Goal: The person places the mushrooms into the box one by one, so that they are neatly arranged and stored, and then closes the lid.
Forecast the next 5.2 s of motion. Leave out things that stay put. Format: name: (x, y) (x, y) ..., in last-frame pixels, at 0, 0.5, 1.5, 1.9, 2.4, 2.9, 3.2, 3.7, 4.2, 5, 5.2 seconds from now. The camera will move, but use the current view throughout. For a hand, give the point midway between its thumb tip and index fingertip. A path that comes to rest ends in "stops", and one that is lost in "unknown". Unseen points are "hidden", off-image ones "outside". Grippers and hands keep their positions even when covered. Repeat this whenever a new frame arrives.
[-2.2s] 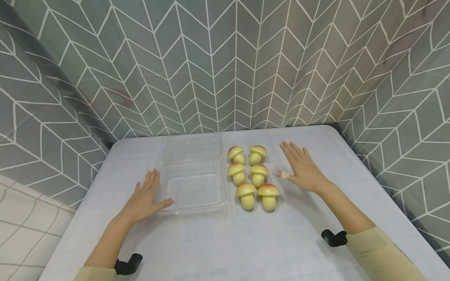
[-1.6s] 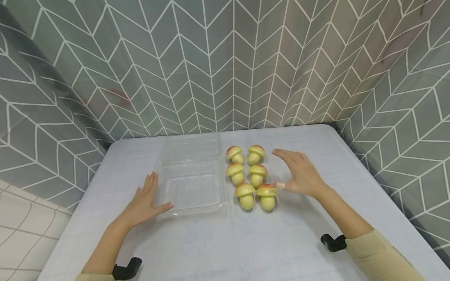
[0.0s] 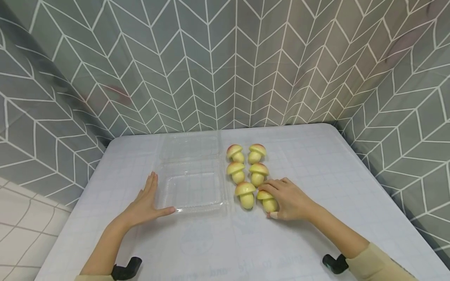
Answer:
yellow toy mushroom with reddish cap: (269, 201) (270, 183) (251, 161) (239, 159) (222, 160) (212, 159) (204, 160) (194, 162) (182, 168) (167, 173) (166, 174)
right hand: (262, 204) (265, 185) (245, 163) (234, 161) (217, 162) (205, 162) (197, 163) (187, 167) (175, 172) (160, 178) (161, 178)

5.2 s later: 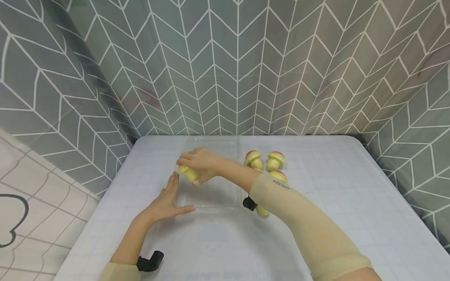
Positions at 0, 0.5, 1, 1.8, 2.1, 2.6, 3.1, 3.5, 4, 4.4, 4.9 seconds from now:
yellow toy mushroom with reddish cap: (189, 173) (191, 180) (194, 182) stops
yellow toy mushroom with reddish cap: (262, 209) (262, 209) (262, 209) (262, 209) (262, 209) (262, 209) (262, 209) (262, 209) (265, 205) (267, 206) (268, 190)
right hand: (183, 176) (186, 182) (189, 184) (209, 173) (228, 171) (256, 172) (272, 184) (268, 200) (261, 210) (263, 210) (265, 194)

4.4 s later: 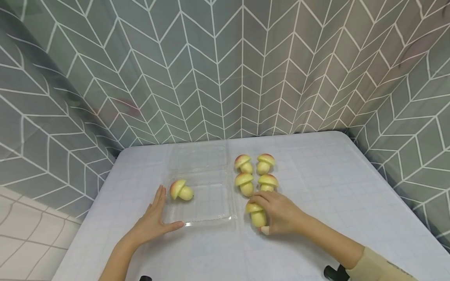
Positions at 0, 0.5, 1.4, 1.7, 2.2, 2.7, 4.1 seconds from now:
yellow toy mushroom with reddish cap: (257, 215) (256, 198) (242, 180) (232, 179) (218, 178) (205, 182) (191, 209)
right hand: (254, 218) (254, 202) (238, 182) (228, 181) (213, 181) (199, 186) (189, 211)

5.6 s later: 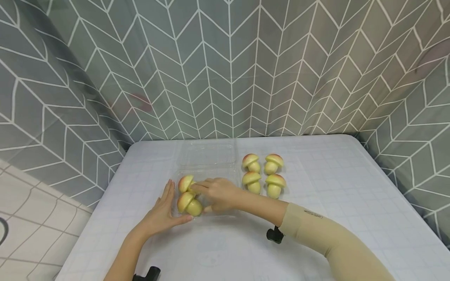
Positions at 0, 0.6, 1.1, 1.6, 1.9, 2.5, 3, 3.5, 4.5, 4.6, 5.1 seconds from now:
right hand: (194, 202) (210, 194) (227, 190) (243, 187) (253, 185) (269, 184) (273, 186) (273, 188) (273, 188) (274, 188) (272, 184)

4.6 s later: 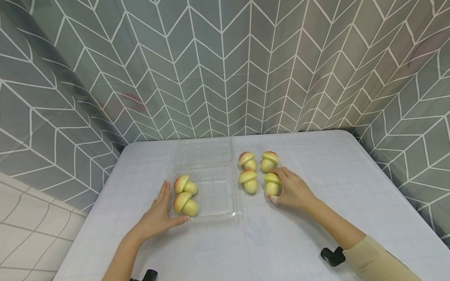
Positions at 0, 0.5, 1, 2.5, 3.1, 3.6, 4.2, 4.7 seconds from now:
yellow toy mushroom with reddish cap: (272, 184) (270, 180) (261, 176) (218, 182) (212, 185) (210, 187) (207, 187) (204, 187)
right hand: (270, 186) (268, 182) (260, 179) (214, 184) (208, 188) (206, 188) (204, 189) (200, 190)

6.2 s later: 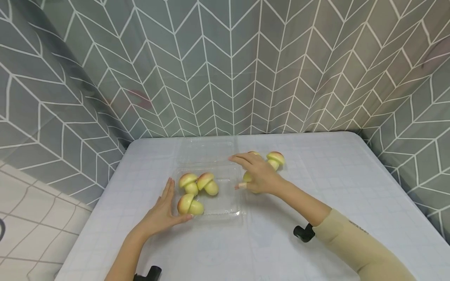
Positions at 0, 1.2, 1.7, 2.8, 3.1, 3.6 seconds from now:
right hand: (231, 175) (254, 180) (252, 182) (252, 184) (254, 183) (255, 180)

